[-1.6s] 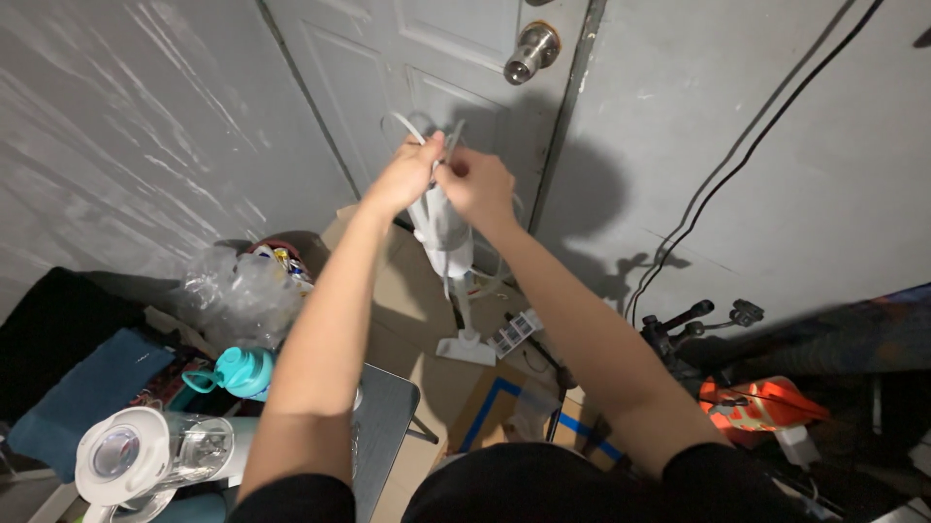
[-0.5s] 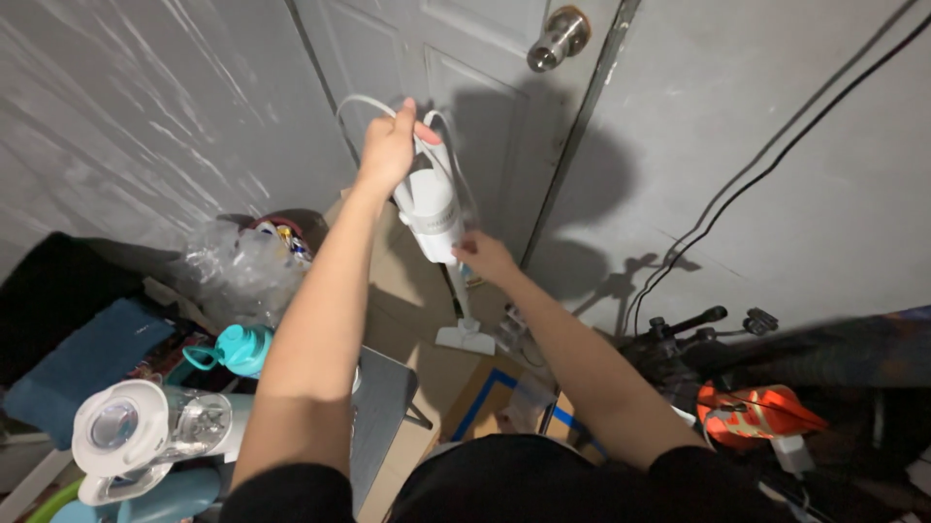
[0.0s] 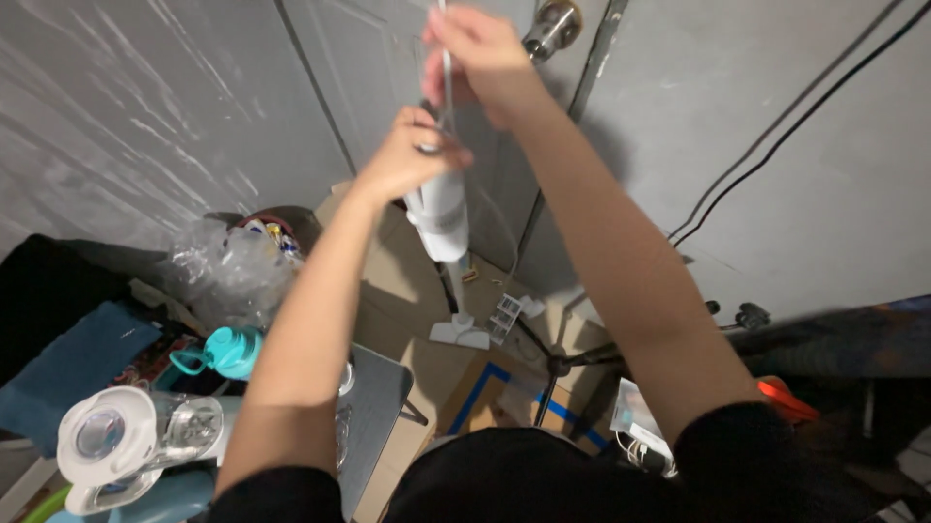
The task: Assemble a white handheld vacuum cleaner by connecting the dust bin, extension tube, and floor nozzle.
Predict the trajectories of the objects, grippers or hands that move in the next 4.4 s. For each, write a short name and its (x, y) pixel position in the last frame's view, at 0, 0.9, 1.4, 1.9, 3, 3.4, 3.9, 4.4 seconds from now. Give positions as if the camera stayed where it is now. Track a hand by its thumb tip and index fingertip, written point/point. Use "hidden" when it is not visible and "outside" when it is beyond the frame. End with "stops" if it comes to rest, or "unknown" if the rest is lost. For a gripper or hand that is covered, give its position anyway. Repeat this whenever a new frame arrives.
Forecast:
white stick vacuum cleaner: (441, 215) (438, 207) (410, 210) (431, 217) (417, 203) (406, 212) (394, 216) (447, 225)
white power cord with plug: (447, 87) (457, 168) (424, 156) (407, 118) (397, 212) (408, 175) (418, 159) (354, 71)
left hand: (461, 164)/(459, 152) (425, 99)/(426, 131) (390, 104)/(385, 139) (413, 122)/(431, 142) (377, 93)/(389, 133) (345, 93)/(366, 135) (345, 103)/(351, 131) (441, 134)/(458, 131)
right hand: (440, 21)/(431, 43) (434, 273)/(438, 256) (509, 202)/(514, 201) (394, 95)/(382, 93) (395, 221)/(392, 215) (441, 219)/(433, 195) (521, 163)/(540, 150) (419, 15)/(397, 18)

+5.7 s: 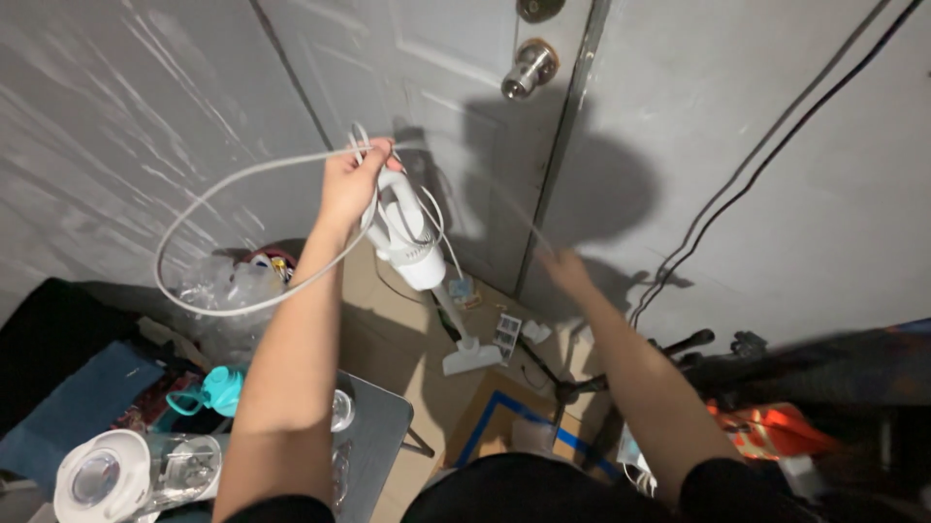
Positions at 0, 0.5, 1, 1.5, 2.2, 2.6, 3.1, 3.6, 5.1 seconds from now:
white stick vacuum cleaner: (412, 244) (452, 244) (436, 236) (418, 233) (430, 234) (433, 238) (446, 259) (466, 347) (584, 484)
white power cord with plug: (327, 167) (403, 214) (361, 181) (360, 180) (385, 159) (391, 165) (426, 181) (493, 279) (609, 434)
left hand: (381, 141)/(390, 139) (476, 173)/(465, 160) (439, 145)/(439, 137) (403, 140)/(405, 136) (415, 132)/(429, 144) (405, 124)/(435, 147) (443, 161)/(459, 172) (499, 272)/(516, 277) (626, 452)/(666, 433)
right hand: (531, 249)/(540, 248) (377, 37)/(361, 27) (469, 273)/(477, 237) (534, 276)/(533, 273) (438, 126)/(442, 125) (429, 159)/(441, 149) (469, 196)/(474, 173) (553, 316)/(562, 295) outside/(665, 504)

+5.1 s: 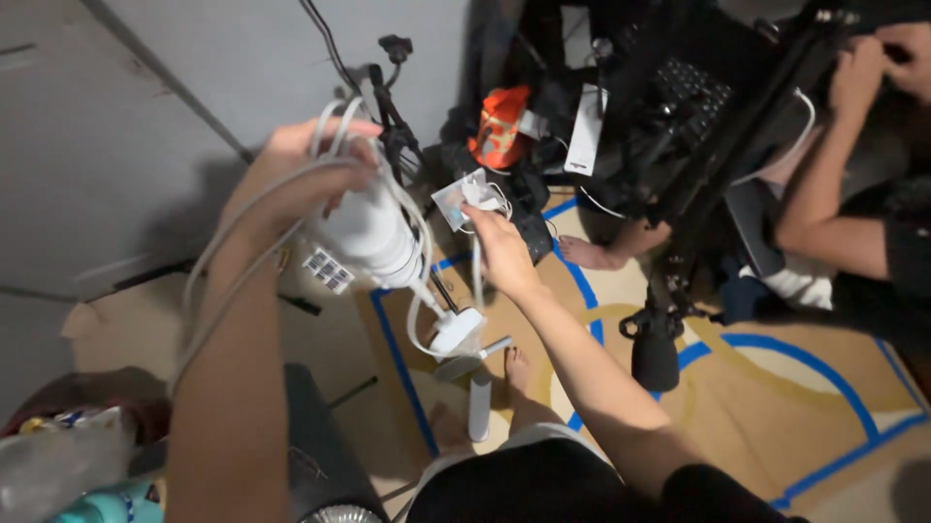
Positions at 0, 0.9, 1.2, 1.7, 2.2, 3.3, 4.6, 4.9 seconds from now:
white stick vacuum cleaner: (372, 232) (396, 128) (399, 113) (366, 132) (381, 203) (414, 212) (480, 180) (480, 181)
white power cord with plug: (378, 196) (417, 111) (425, 115) (416, 174) (449, 200) (486, 196) (511, 171) (510, 164)
left hand: (365, 178)/(378, 140) (395, 36)/(383, 16) (389, 56)/(379, 30) (347, 76)/(330, 59) (436, 175)/(423, 158) (478, 196)/(467, 188) (507, 142)/(508, 124) (511, 141)/(514, 120)
right hand: (488, 241)/(469, 207) (519, 178)/(518, 176) (510, 182)/(509, 183) (498, 182)/(498, 186) (501, 197)/(499, 199) (512, 157)/(516, 160) (528, 142)/(531, 142) (528, 134)/(530, 131)

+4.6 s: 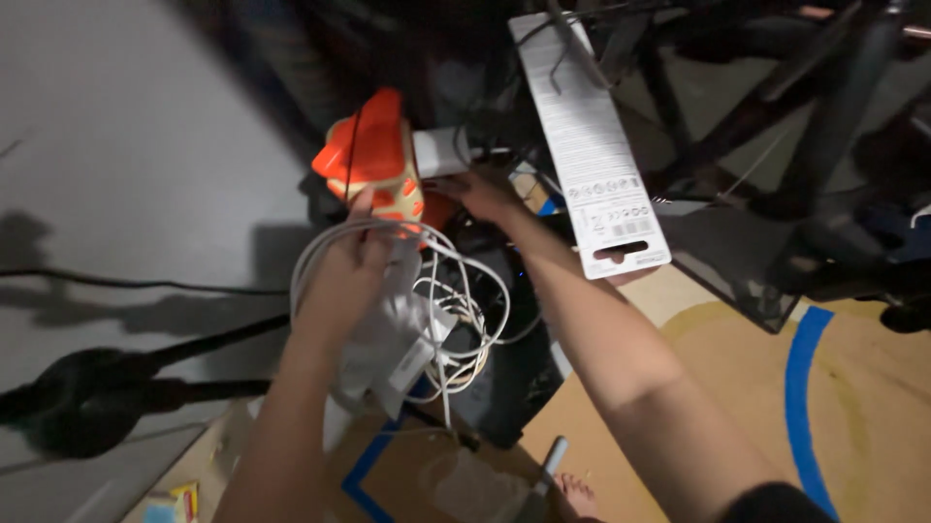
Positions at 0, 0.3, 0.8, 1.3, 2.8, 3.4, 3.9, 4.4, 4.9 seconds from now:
white stick vacuum cleaner: (371, 331) (374, 330) (370, 326) (362, 316) (361, 309) (373, 292) (371, 289) (370, 295) (366, 296)
white power cord with plug: (429, 254) (423, 240) (418, 233) (415, 223) (420, 212) (415, 198) (420, 194) (421, 198) (421, 203)
white charger adapter: (441, 151) (441, 151) (441, 151) (441, 151) (422, 138) (431, 142) (465, 156) hidden hidden
left hand: (384, 230)/(370, 190) (391, 224)/(376, 177) (386, 223)/(346, 173) (382, 203)/(332, 148) (383, 194)/(349, 140) (384, 184)/(358, 139) (385, 183)/(355, 134) (381, 188)/(354, 134) (379, 193)/(353, 138)
right hand: (436, 183)/(442, 177) (430, 168)/(432, 160) (425, 170)/(424, 152) (431, 186)/(449, 187) (429, 164)/(434, 104) (443, 174)/(451, 127) (481, 160)/(482, 135) (491, 181)/(500, 159) (485, 180)/(490, 165)

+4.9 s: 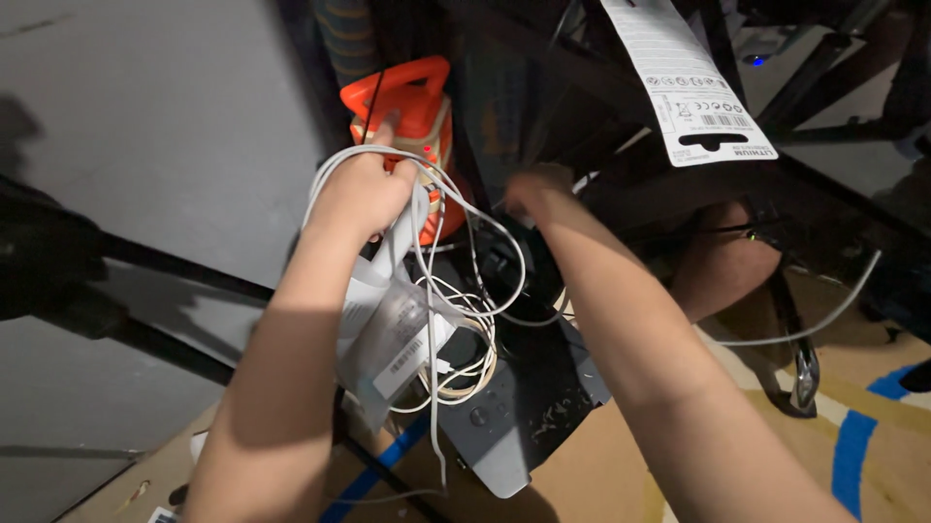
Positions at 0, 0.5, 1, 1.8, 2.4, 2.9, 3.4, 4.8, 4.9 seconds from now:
white stick vacuum cleaner: (367, 288) (366, 290) (367, 290) (351, 308) (363, 365) (352, 385) (309, 415) outside outside
white power cord with plug: (444, 211) (441, 217) (449, 210) (440, 229) (423, 287) (430, 312) (410, 338) outside outside
clear plastic package: (396, 349) (396, 349) (396, 349) (396, 349) (408, 371) (416, 374) (402, 384) hidden hidden
small black device: hidden hidden hidden hidden hidden hidden (475, 320) (508, 287) (509, 289)
left hand: (406, 166)/(389, 113) (408, 168)/(390, 111) (406, 172)/(393, 116) (400, 189)/(364, 163) (398, 231)/(383, 237) (373, 271)/(371, 281) (394, 315)/(363, 302) outside outside
right hand: (510, 208)/(517, 196) (465, 140)/(479, 137) (460, 137)/(459, 126) (456, 145)/(476, 103) (461, 206)/(449, 174) (496, 256)/(483, 237) (489, 357)/(475, 282) (500, 315)/(537, 264) (498, 312)/(557, 278)

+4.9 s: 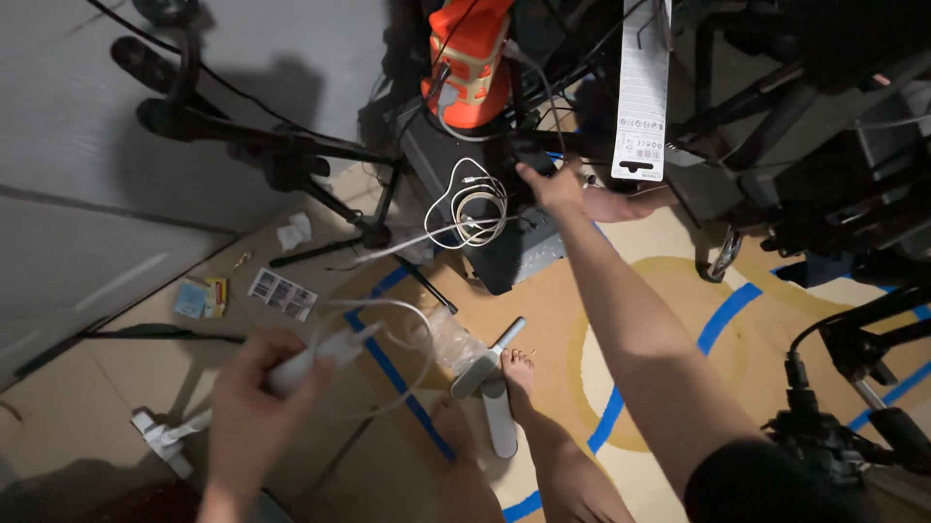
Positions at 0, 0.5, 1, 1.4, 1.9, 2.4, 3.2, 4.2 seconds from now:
white stick vacuum cleaner: (274, 386) (271, 386) (244, 393) (224, 361) (262, 284) (283, 268) (291, 270) (305, 310)
white power cord with plug: (390, 312) (391, 305) (395, 280) (419, 202) (434, 173) (452, 167) (458, 164) (462, 171)
left hand: (324, 366)/(306, 357) (332, 366)/(316, 354) (340, 363)/(320, 352) (326, 296)/(305, 286) (372, 180)/(346, 177) (392, 169)/(366, 167) (401, 181)/(377, 180) (352, 228)/(361, 210)
right hand: (518, 171)/(569, 150) (521, 169)/(563, 174) (527, 140)/(539, 118) (517, 116)/(521, 120) (503, 130)/(501, 125) (504, 34)/(514, 34) (479, 40)/(497, 36) (383, 252)/(363, 204)

